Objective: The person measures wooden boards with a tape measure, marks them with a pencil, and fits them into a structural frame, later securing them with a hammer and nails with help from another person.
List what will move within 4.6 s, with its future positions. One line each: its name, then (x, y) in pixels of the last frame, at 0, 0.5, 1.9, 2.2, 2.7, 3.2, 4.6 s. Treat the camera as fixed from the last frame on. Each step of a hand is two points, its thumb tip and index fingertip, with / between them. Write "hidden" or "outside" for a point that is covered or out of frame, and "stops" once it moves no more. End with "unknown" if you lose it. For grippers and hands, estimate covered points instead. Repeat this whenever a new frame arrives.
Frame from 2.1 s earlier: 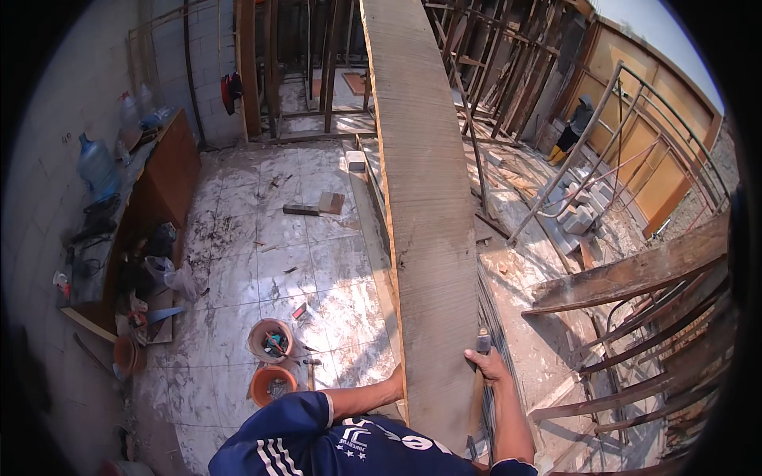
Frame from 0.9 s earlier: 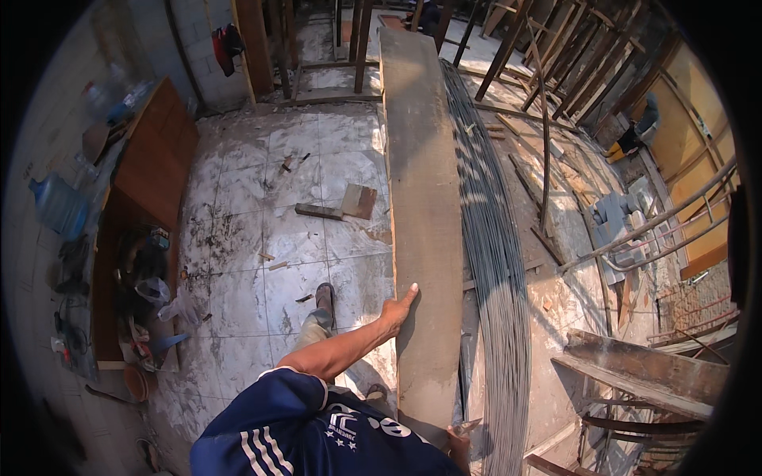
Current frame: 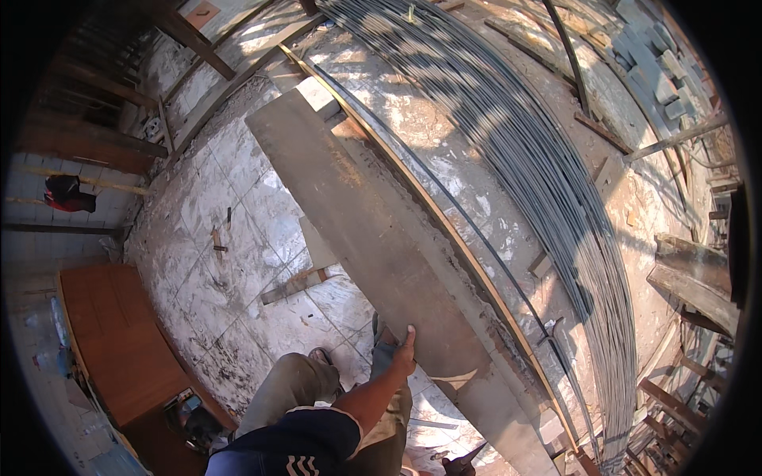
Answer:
long plywood board: (405, 292) (404, 274) (455, 296) (468, 294) (472, 300) (447, 355) (434, 317)
wooden-handled hatchet: (468, 458) (438, 415) (384, 394) (380, 395) (381, 397) (380, 396) (377, 406)
left hand: (411, 326)/(415, 330) (412, 297)/(424, 304) (413, 271)/(430, 248) (410, 261)/(432, 246) (402, 266)/(420, 252) (342, 304)/(370, 308) (361, 301)/(378, 298)
right hand: (450, 466)/(450, 469) (426, 418)/(423, 423) (373, 381)/(382, 387) (373, 384)/(381, 385) (372, 380)/(380, 385) (371, 381)/(379, 387) (367, 397)/(373, 401)

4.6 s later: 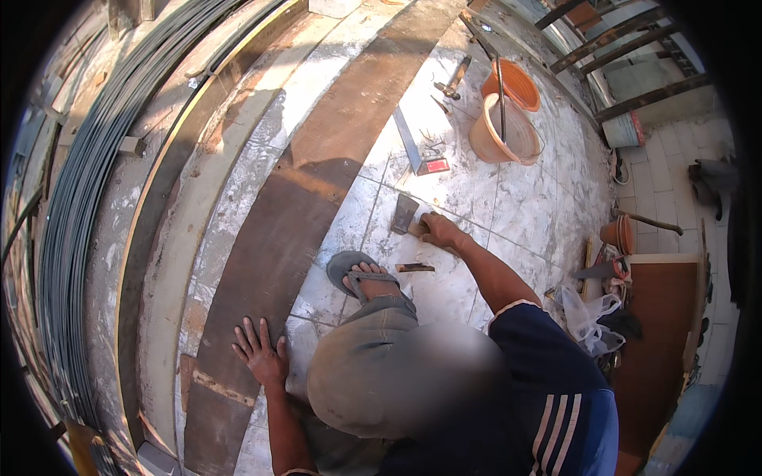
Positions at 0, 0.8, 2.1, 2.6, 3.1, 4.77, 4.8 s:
long plywood board: (292, 214) (280, 246) (280, 246) (280, 246) (280, 246) (241, 336) (239, 339)
wooden-handled hatchet: (417, 223) (407, 210) (407, 210) (407, 210) (407, 210) hidden hidden
turquoise tape measure: hidden hidden hidden hidden (495, 142) (217, 424) (218, 423)
orange carpenter pencil: hidden hidden hidden (498, 135) (500, 142) (210, 439) (210, 437)
left hand: (280, 339)/(261, 321) (268, 392)/(247, 382) (301, 396)/(292, 393) (269, 383)/(258, 381) (239, 339)/(228, 338) (230, 475)/outside outside
right hand: (423, 237)/(423, 225) (434, 151)/(437, 146) (443, 176)/(454, 173) (427, 169)/(441, 170) (498, 137)/(508, 140) (227, 434)/(208, 417) (230, 432)/(210, 416)

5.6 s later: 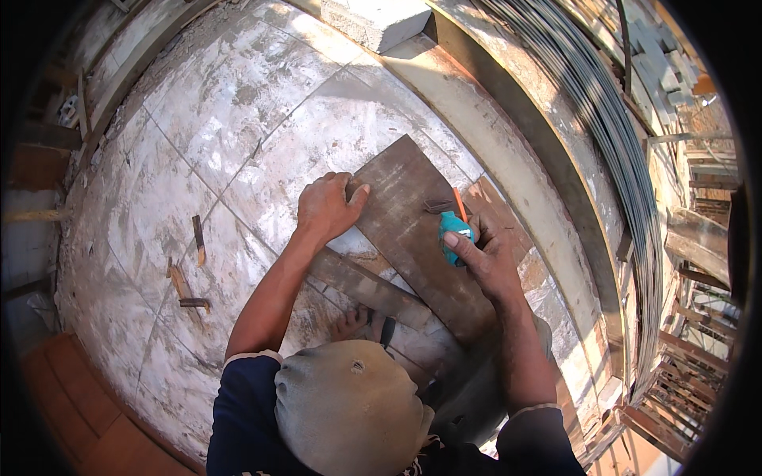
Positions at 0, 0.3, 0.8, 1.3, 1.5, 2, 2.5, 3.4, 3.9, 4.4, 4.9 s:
long plywood board: (458, 292) (427, 272) stops
turquoise tape measure: (454, 234) (421, 234) (368, 217) (237, 170) (332, 201) (374, 230) (326, 215) (314, 231) stops
orange carpenter pencil: (461, 208) (432, 221) (401, 243) (416, 245) (440, 211) (423, 214) (474, 140) (414, 147) (395, 134) (379, 152) (376, 153)
left hand: (364, 188)/(347, 180) (437, 255)/(426, 196) (375, 208)/(376, 198) (225, 154)/(239, 132) (349, 208)/(337, 176) (399, 237)/(374, 206) (336, 210)/(331, 211) (338, 209)/(339, 220) stops
right hand: (445, 237)/(475, 247) (433, 211)/(434, 232) (404, 240)/(404, 243) (418, 253)/(416, 242) (420, 227)/(417, 222) (401, 231)/(398, 223) (439, 155)/(445, 149) (401, 129)/(388, 149) (372, 151)/(373, 147) (359, 179)/(364, 176) (357, 178)/(363, 176)

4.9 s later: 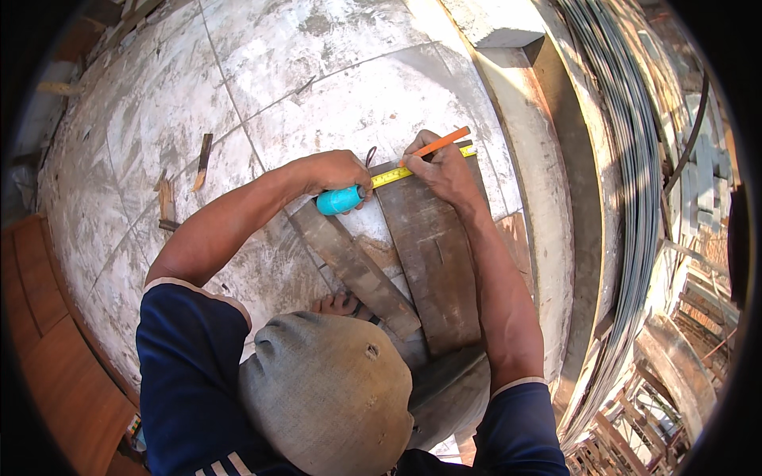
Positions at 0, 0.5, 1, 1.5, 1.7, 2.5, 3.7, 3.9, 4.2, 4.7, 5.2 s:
turquoise tape measure: (339, 200) (344, 207) (344, 207) (350, 199) (373, 268) (284, 195) (283, 182) stops
orange carpenter pencil: (436, 145) (439, 158) (437, 154) (488, 244) (464, 249) (441, 272) stops
short wooden beam: (356, 269) (356, 269) (356, 269) (356, 269) (356, 269) (349, 257) (520, 260) (489, 239) (496, 223) (452, 185) (504, 160)
left hand: (373, 187)/(367, 199) (376, 198)/(370, 209) (376, 196)/(371, 208) (383, 165)/(375, 188) (412, 246)/(398, 255) (302, 160)/(294, 157) (395, 164)/(401, 162) (398, 163)/(402, 159) (399, 162)/(403, 160) (399, 173)/(405, 168) (397, 170)/(404, 161)
right hand: (404, 162)/(410, 162) (406, 173)/(414, 172) (406, 172)/(409, 173) (473, 250)/(470, 258) (453, 263)/(457, 271) (384, 322)/(397, 287) (499, 307)/(524, 271) (459, 331)/(495, 272) (459, 332)/(488, 262) (427, 297)/(491, 228) (443, 299)/(528, 223)

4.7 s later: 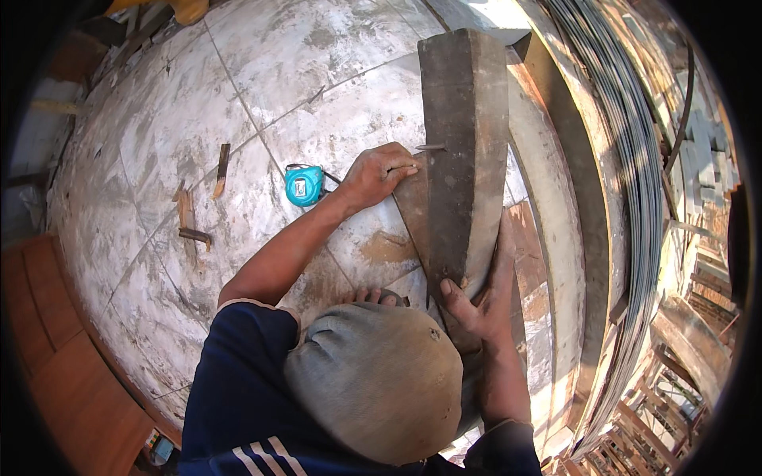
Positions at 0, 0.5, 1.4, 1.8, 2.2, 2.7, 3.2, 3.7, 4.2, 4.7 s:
turquoise tape measure: (304, 184) (304, 184) (304, 184) (304, 184) (304, 184) (304, 184) (304, 184) (304, 184) (321, 163) (314, 184)
short wooden beam: (464, 173) (509, 145) (436, 191) (600, 230) (595, 190) (505, 205) (440, 219) (516, 197) (576, 284) (522, 439)
left hand: (413, 170)/(418, 165) (411, 167)/(416, 159) (389, 158)/(394, 174) (390, 163)/(395, 179) (385, 162)/(390, 178) (386, 165)/(391, 173) (378, 157)/(390, 177) (372, 156)/(382, 177) (341, 161)/(333, 145) (326, 196)/(326, 186)
right hand: (450, 279)/(503, 209) (466, 275)/(536, 201) (444, 272)/(483, 216) (457, 282)/(528, 233) (484, 306)/(547, 238) (488, 295)/(524, 246) (465, 298)/(470, 247) (449, 288)/(503, 243) (553, 358)/(586, 320) (493, 466)/(517, 460)

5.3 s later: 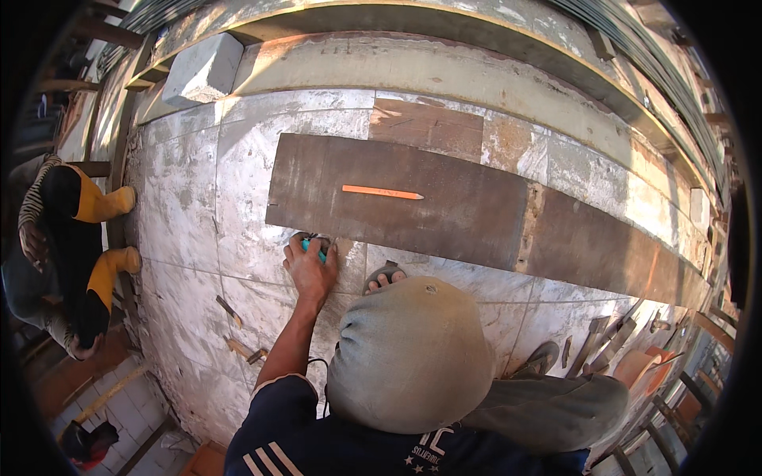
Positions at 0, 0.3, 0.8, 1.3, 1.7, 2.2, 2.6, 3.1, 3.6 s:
long plywood board: (566, 238) (566, 238) (566, 238) (566, 238) (566, 238) (566, 238) (603, 241) (564, 231) (503, 209)
turquoise tape measure: (313, 249) (305, 251) (413, 227) (655, 182) (670, 251) (594, 231) (537, 293) (510, 284) (389, 260)
orange carpenter pencil: (382, 193) (382, 193) (380, 193) (693, 255) (708, 269) (645, 196) (641, 217) (647, 225) (610, 193)
left hand: (334, 249)/(324, 245) (324, 246)/(314, 242) (324, 206)/(315, 208) (685, 201)/(674, 190) (692, 264)/(687, 262) (621, 231)/(617, 225) (583, 309)/(567, 290) (530, 259)/(543, 272) (397, 226)/(411, 236)
right hand: (606, 367)/(623, 360) (608, 290)/(623, 272) (390, 200)/(396, 192) (676, 259)/(678, 250) (692, 262)/(688, 260) (634, 205)/(629, 205) (637, 227)/(635, 222) (641, 231)/(641, 231) (603, 201)/(600, 202)

